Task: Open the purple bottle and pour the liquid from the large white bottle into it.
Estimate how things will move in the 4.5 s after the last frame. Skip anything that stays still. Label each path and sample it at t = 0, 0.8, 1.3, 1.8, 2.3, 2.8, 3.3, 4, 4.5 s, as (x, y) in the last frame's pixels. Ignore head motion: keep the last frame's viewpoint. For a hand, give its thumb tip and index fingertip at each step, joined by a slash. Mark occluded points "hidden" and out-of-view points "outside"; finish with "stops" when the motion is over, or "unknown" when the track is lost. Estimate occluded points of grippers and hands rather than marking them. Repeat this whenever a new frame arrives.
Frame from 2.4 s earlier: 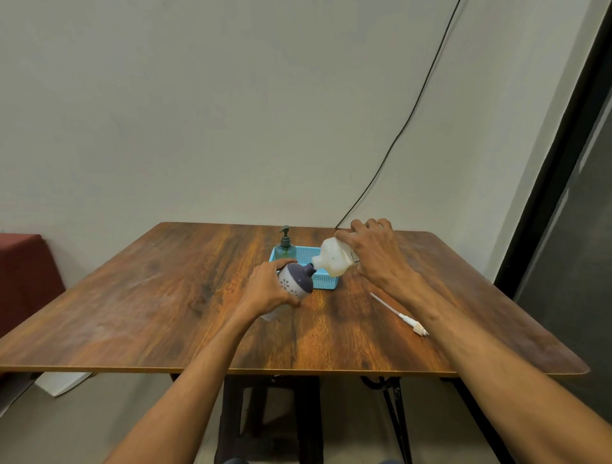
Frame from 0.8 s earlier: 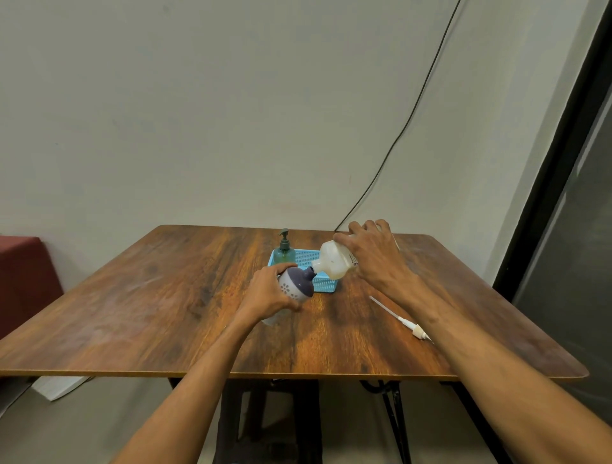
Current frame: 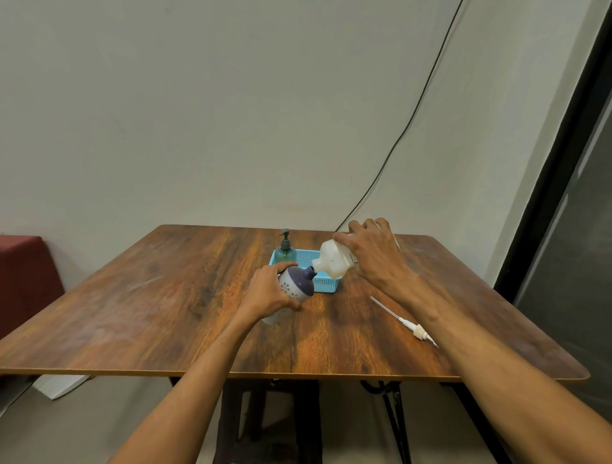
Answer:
large white bottle: (340, 256) (340, 256) (340, 256) (339, 256) (339, 254) (336, 253) (333, 252) (331, 250) (329, 250)
right hand: (353, 257)/(339, 237) (352, 254)/(337, 233) (350, 256)/(336, 234) (352, 253)/(336, 233) (350, 250)/(334, 231) (352, 247)/(333, 230) (345, 250)/(329, 229) (342, 250)/(326, 229) (340, 248)/(323, 227)

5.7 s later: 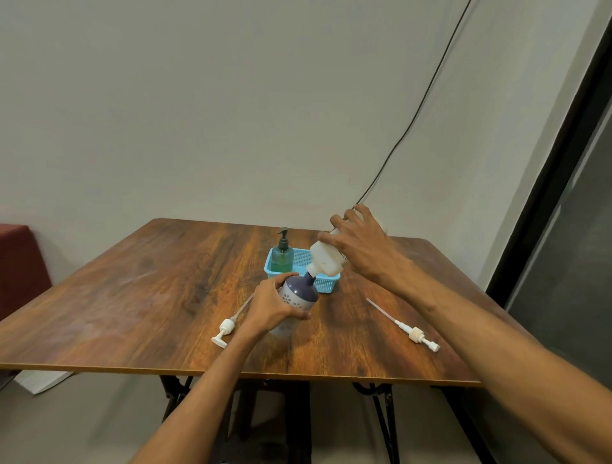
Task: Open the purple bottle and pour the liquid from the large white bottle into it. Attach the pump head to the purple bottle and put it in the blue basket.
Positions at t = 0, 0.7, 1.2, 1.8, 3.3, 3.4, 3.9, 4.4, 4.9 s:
purple bottle: (295, 299) (300, 306) (310, 307) stops
large white bottle: (329, 256) (351, 278) (362, 299) (365, 302) stops
short white pump head: (229, 324) (229, 324) (229, 324) (229, 324) (241, 322) (246, 311) (283, 232) (305, 223) (305, 234)
left hand: (310, 315)/(298, 279) (320, 317)/(301, 282) (327, 318)/(304, 283) (329, 319)/(301, 285) (236, 320)/(249, 312) (243, 313)/(253, 301) (294, 234)/(290, 238) (319, 222)/(302, 216) (319, 235)/(305, 229)
right hand: (344, 256)/(324, 234) (342, 303)/(354, 263) (345, 310)/(373, 282) (345, 315)/(379, 285) (290, 325)/(316, 296) stops

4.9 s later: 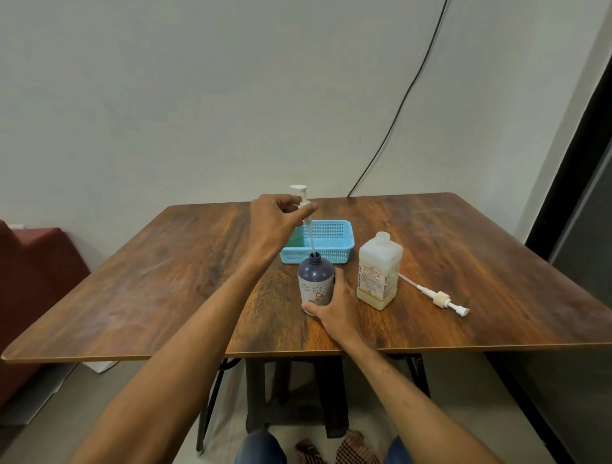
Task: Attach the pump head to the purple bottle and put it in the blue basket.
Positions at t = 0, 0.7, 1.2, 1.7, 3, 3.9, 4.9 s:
short white pump head: (304, 205) (312, 240) (314, 246) stops
left hand: (316, 204)/(302, 199) (322, 244)/(309, 237) (320, 253)/(317, 244) (319, 253)/(315, 245) (313, 256)/(316, 245) (325, 254)/(313, 245) (320, 260)/(315, 247)

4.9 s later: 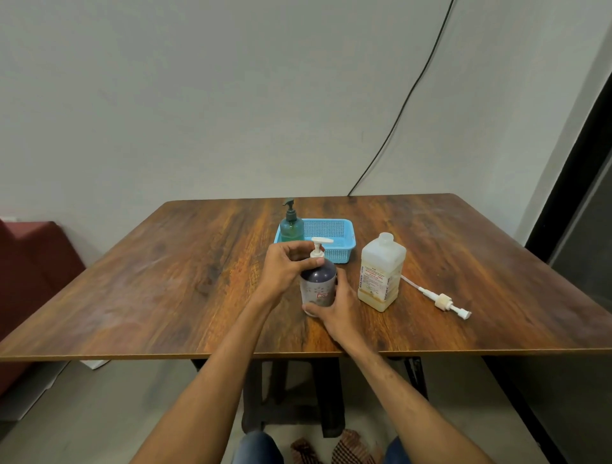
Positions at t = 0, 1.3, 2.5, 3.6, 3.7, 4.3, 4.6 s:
purple bottle: (318, 286) (318, 237) (328, 230) (330, 233) (330, 233) (328, 222) (326, 210)
short white pump head: (318, 249) (321, 205) (332, 209) (332, 209) (332, 209) (331, 205) (328, 194)
blue plastic basket: (320, 237) (320, 237) (320, 237) (320, 237) (320, 237) (314, 224) (312, 213)
left hand: (322, 261)/(317, 247) (298, 223)/(285, 206) (298, 235)/(293, 224) (266, 222)/(271, 221) (273, 226)/(273, 230) (277, 222)/(278, 224) (279, 211)/(280, 213)
right hand: (302, 305)/(326, 268) (301, 251)/(325, 225) (320, 241)/(339, 221) (358, 218)/(361, 223) (355, 225)/(360, 227) (346, 223)/(349, 219) (342, 212)/(344, 209)

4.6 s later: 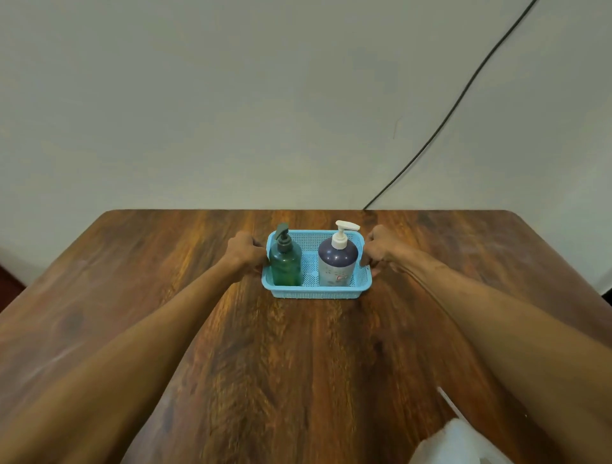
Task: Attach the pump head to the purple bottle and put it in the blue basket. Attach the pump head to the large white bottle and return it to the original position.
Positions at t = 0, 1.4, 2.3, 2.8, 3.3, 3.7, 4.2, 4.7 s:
large white bottle: (459, 447) (459, 447) (459, 447) (442, 450) (417, 448) (395, 436) stops
long white pump head with cream collar: (451, 404) (451, 404) (479, 384) (482, 374) (526, 302) (513, 252) (417, 283) (389, 289)
blue plastic basket: (316, 266) (319, 289) stops
left hand: (264, 260)/(265, 262) (269, 376)/(271, 345) outside/(421, 462) outside/(434, 452) outside/(400, 450) outside/(374, 439) outside/(374, 439) outside/(372, 433)
right hand: (363, 260)/(365, 255) (427, 349)/(430, 315) outside outside outside unknown

